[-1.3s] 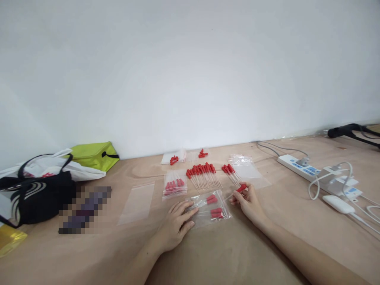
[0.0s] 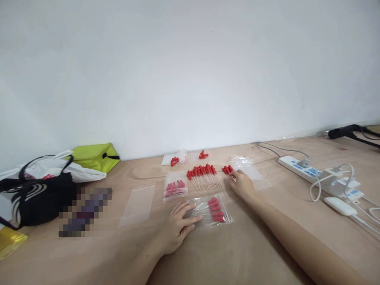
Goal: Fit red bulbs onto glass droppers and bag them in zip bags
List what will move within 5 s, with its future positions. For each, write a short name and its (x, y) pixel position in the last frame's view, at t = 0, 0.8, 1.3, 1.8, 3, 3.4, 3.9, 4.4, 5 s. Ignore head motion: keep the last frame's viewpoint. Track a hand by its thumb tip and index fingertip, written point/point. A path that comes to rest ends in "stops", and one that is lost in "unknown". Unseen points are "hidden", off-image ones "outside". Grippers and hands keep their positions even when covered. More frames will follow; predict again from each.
clear zip bag: (210, 211) (211, 212) (206, 207) (160, 185) (156, 188) stops
clear zip bag: (138, 204) (138, 204) (138, 204) (138, 204) hidden (209, 218) (211, 212) stops
glass dropper with red bulb: hidden hidden hidden hidden hidden hidden (240, 188) (239, 192) (224, 207)
left hand: (192, 225)/(203, 219) (186, 213)/(188, 206) (197, 211)/(196, 202) (168, 184)/(161, 173) unknown
right hand: (231, 179)/(228, 180) (220, 193)/(224, 198) (222, 198)/(224, 204) (227, 210)/(229, 211) (229, 188)/(229, 190) (232, 175)/(230, 173) (237, 183)/(244, 172) (235, 188)/(242, 180) (228, 210)/(229, 207)

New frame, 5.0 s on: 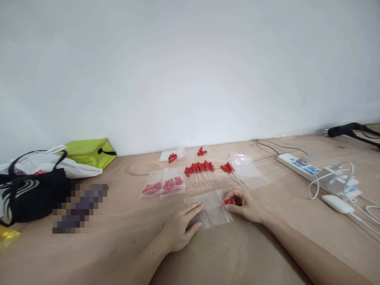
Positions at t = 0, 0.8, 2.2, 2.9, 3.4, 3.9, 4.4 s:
glass dropper with red bulb: (221, 204) (209, 209) stops
glass dropper with red bulb: hidden (233, 174) (236, 188) (209, 205) stops
glass dropper with red bulb: hidden hidden (228, 174) (228, 174) (226, 173) (245, 186) (225, 192)
left hand: (199, 225)/(205, 207) (194, 218)/(199, 212) stops
right hand: (225, 207)/(227, 205) (232, 178)/(230, 177) (235, 185)/(239, 181) (221, 200)/(215, 203) (229, 174)/(226, 168) (242, 181)/(250, 172) (230, 187)/(228, 185)

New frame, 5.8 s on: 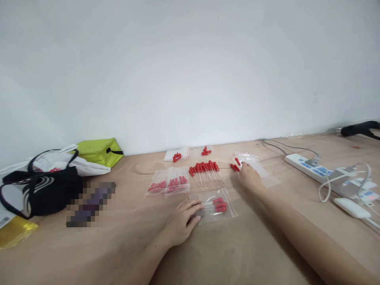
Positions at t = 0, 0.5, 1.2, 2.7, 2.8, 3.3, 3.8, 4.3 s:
glass dropper with red bulb: (240, 167) (237, 184) (212, 201) hidden hidden hidden hidden hidden
glass dropper with red bulb: hidden (240, 174) (240, 174) (240, 186) (240, 187) (226, 194) (218, 197) hidden
right hand: (242, 172)/(240, 165) (234, 182)/(243, 175) (225, 192)/(222, 195) (237, 182)/(244, 174) (237, 183)/(244, 176) (229, 191)/(227, 188) (224, 198)/(226, 198) (226, 196)/(223, 198)

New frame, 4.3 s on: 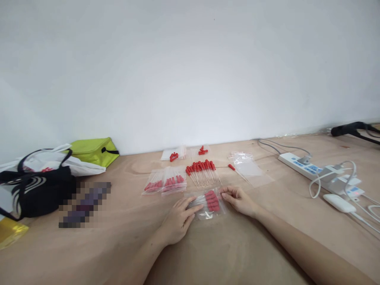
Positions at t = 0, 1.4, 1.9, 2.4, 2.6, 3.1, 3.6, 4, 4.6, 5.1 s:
clear zip bag: (205, 205) (197, 225) (151, 167) (159, 182) (156, 184) stops
clear zip bag: hidden hidden (251, 170) (251, 170) (249, 168) (248, 169) (213, 211) (205, 210) (204, 208) (204, 207)
left hand: (192, 214)/(203, 207) (207, 221)/(204, 209) (159, 171)/(157, 167) (156, 188)/(160, 184) (163, 195)/(166, 190) (176, 208)/(183, 209) (196, 219)/(201, 210) (192, 214)/(199, 207) (204, 218)/(203, 202) (195, 219)/(197, 203)
right hand: (221, 195)/(219, 196) (216, 205)/(215, 201) (238, 180)/(238, 180) (245, 178)/(247, 180) (247, 177)/(248, 180) (247, 173)/(251, 181) (206, 202)/(211, 209) (220, 197)/(221, 195) (220, 213)/(219, 213) (222, 204)/(216, 200)

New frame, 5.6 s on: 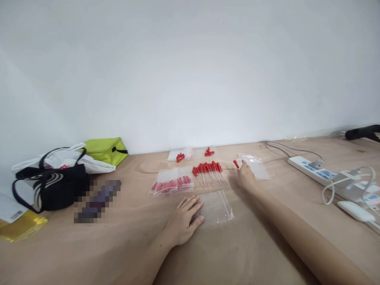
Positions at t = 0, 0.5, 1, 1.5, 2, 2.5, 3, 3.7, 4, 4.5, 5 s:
glass dropper with red bulb: (239, 169) (239, 190) (217, 206) (214, 210) (214, 210) (214, 210) (214, 210) (214, 210) (214, 210) (214, 210) hidden
glass dropper with red bulb: hidden hidden hidden hidden hidden (241, 189) (221, 201) (212, 207) (212, 207) (212, 207) hidden
glass dropper with red bulb: hidden hidden hidden hidden (227, 172) (231, 174) (231, 174) (232, 173) (234, 178) (237, 189) (215, 203)
right hand: (239, 172)/(241, 165) (237, 184)/(242, 178) (223, 206)/(224, 205) (226, 177)/(227, 175) (227, 177)/(226, 174) (237, 189)/(245, 179) (227, 199)/(229, 195) (228, 171)/(231, 169) (234, 172)/(235, 169) (242, 185)/(245, 184) (224, 198)/(225, 202)

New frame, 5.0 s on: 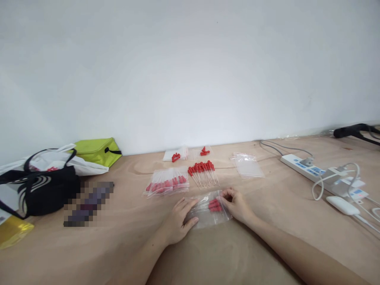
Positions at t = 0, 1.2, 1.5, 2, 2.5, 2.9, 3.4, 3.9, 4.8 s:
glass dropper with red bulb: hidden (227, 167) (241, 184) (233, 187) (222, 196) (209, 204) hidden hidden hidden
glass dropper with red bulb: hidden (220, 173) (220, 173) (220, 173) (220, 173) (220, 173) (221, 171) (240, 185) (212, 202)
left hand: (195, 219)/(201, 200) (196, 219)/(203, 209) (196, 219)/(203, 208) (196, 219)/(204, 207) (196, 218)/(202, 199) (196, 218)/(202, 200) (195, 220)/(196, 210) (196, 220)/(199, 208) (196, 222)/(202, 205)
right hand: (219, 197)/(220, 202) (225, 172)/(228, 166) (232, 185)/(245, 170) (234, 184)/(238, 182) (225, 195)/(227, 193) (225, 194)/(221, 186) (221, 172)/(221, 166) (237, 183)/(247, 177) (217, 198)/(218, 200)

